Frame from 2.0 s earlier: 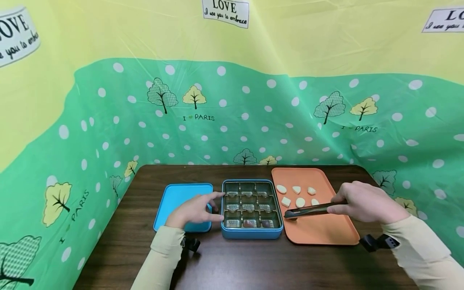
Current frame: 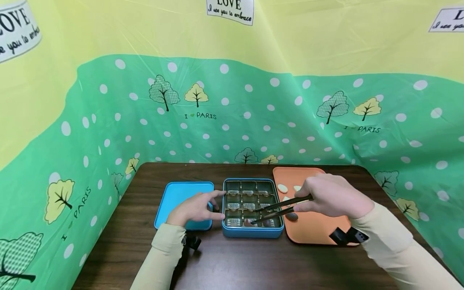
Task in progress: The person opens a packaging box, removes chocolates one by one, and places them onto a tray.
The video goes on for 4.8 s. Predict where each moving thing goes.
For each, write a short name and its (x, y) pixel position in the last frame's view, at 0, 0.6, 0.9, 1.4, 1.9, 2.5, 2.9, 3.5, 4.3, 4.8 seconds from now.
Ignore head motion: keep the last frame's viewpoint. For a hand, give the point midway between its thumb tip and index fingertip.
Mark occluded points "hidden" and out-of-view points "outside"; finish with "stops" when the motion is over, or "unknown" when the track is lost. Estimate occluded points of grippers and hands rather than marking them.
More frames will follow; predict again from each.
metal tongs: (280, 209) (273, 210) (272, 211) (272, 211) (272, 210) (278, 207) (287, 205) (317, 203) (334, 210) (337, 206)
heart-shaped brown chocolate: (250, 222) (250, 222) (250, 222) (250, 222) (249, 221) (253, 217) (261, 213) (288, 209) (306, 217) (306, 218)
right hand: (305, 213) (296, 216) (294, 218) (294, 217) (296, 216) (305, 211) (316, 210) (340, 208) (354, 215) (358, 208)

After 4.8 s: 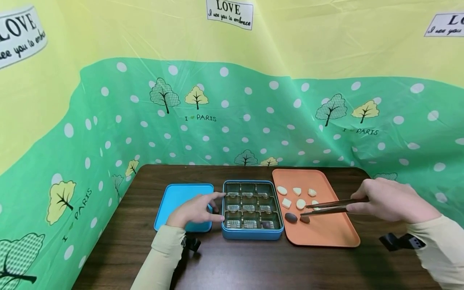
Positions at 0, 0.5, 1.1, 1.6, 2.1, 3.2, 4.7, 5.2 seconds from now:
metal tongs: (336, 207) (316, 207) (294, 211) (289, 213) (291, 213) (302, 204) (350, 215) (357, 208)
square dark chocolate: (268, 225) (268, 225) (268, 225) (268, 225) (269, 224) (275, 212) (323, 221) (324, 222)
right hand: (357, 209) (337, 209) (319, 215) (312, 220) (312, 221) (325, 208) (375, 216) (388, 211)

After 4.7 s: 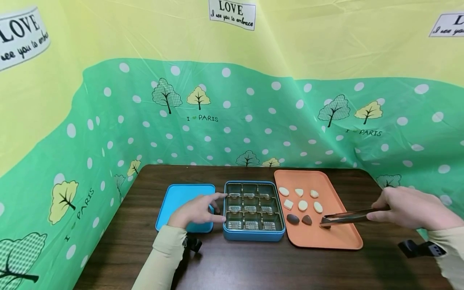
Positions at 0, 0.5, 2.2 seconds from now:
metal tongs: (353, 217) (360, 209) hidden
right hand: (378, 218) (392, 213) unknown

